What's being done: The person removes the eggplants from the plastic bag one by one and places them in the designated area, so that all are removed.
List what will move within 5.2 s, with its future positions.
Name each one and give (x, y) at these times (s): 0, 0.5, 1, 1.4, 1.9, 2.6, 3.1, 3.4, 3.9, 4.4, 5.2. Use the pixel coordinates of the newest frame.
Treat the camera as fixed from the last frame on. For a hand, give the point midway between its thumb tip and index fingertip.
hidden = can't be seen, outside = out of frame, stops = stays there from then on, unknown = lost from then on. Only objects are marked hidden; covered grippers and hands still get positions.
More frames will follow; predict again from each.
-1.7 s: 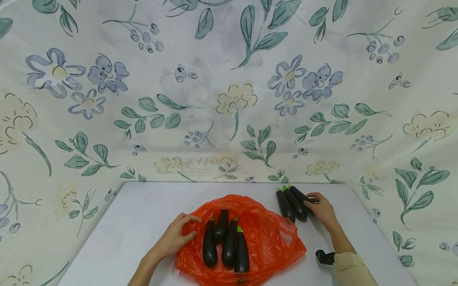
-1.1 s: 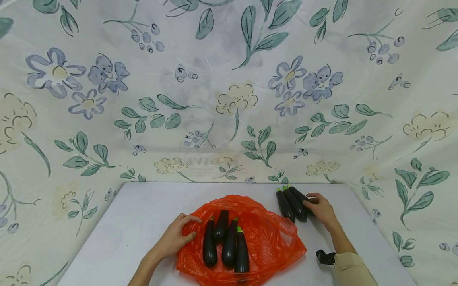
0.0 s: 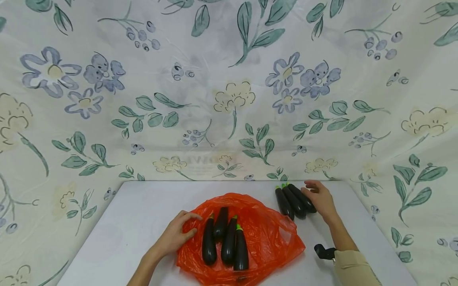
dark purple eggplant: (241, 249) (241, 249) (241, 249) (241, 249) (241, 249) (240, 247) (241, 245) (243, 243) (252, 227) (274, 206) (308, 191)
left hand: (189, 224) (188, 223) (189, 222) (188, 223) (189, 222) (190, 222) (190, 222) (190, 222) (185, 221) (181, 221) (179, 221)
right hand: (291, 183) (274, 187) (251, 213) (236, 235) (229, 240) (229, 241) (230, 241) (231, 236) (240, 218) (262, 200) (297, 189)

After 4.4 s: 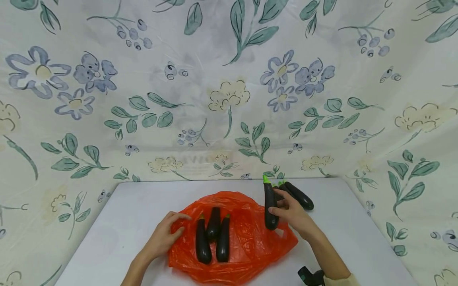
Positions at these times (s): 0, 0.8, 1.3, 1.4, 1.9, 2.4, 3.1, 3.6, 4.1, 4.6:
dark purple eggplant: (270, 205) (305, 189) (316, 189) (315, 190) (310, 196) (310, 194) (306, 198) (305, 200) stops
right hand: (259, 199) (293, 187) (305, 186) (305, 188) (302, 192) (303, 191) (297, 194) stops

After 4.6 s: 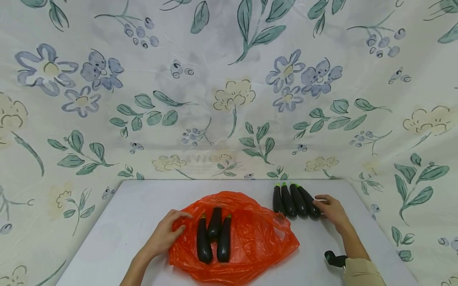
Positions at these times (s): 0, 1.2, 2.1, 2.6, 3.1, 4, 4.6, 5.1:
dark purple eggplant: (224, 240) (224, 240) (224, 240) (225, 241) (222, 240) (230, 236) (236, 232) (250, 218)
right hand: (302, 198) (287, 187) (227, 220) (215, 230) (209, 232) (218, 227) (225, 223) (238, 212)

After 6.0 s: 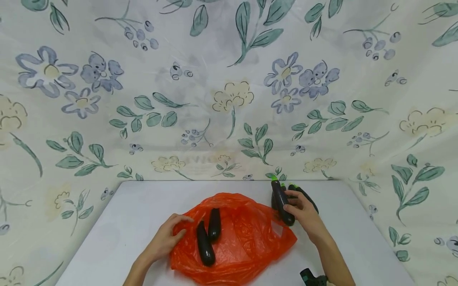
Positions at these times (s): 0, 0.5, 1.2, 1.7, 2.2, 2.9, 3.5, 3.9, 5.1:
dark purple eggplant: (282, 202) (303, 194) (314, 193) (317, 196) (316, 198) stops
right hand: (272, 198) (291, 192) (303, 190) (306, 192) stops

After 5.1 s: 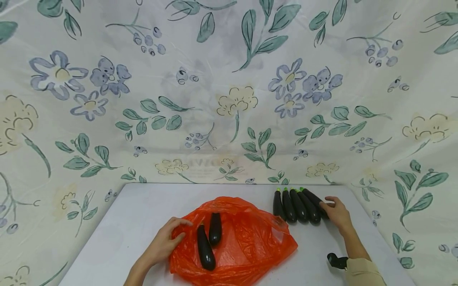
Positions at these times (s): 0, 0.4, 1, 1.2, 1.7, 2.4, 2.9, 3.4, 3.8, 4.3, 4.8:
dark purple eggplant: (215, 229) (215, 229) (215, 229) (215, 229) (215, 229) (215, 229) (217, 227) (218, 227) (218, 228) (223, 228) (229, 230)
right hand: (311, 199) (309, 194) (274, 194) (258, 205) (234, 218) (213, 221) (205, 224) (206, 226) (206, 226) (211, 226) (220, 229)

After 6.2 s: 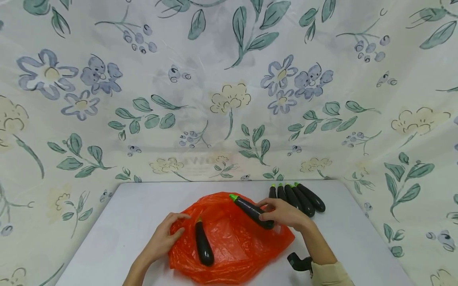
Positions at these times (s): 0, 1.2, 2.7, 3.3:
dark purple eggplant: (253, 211) (301, 184) (318, 192) (318, 193)
right hand: (246, 211) (291, 184) (314, 195) (313, 194)

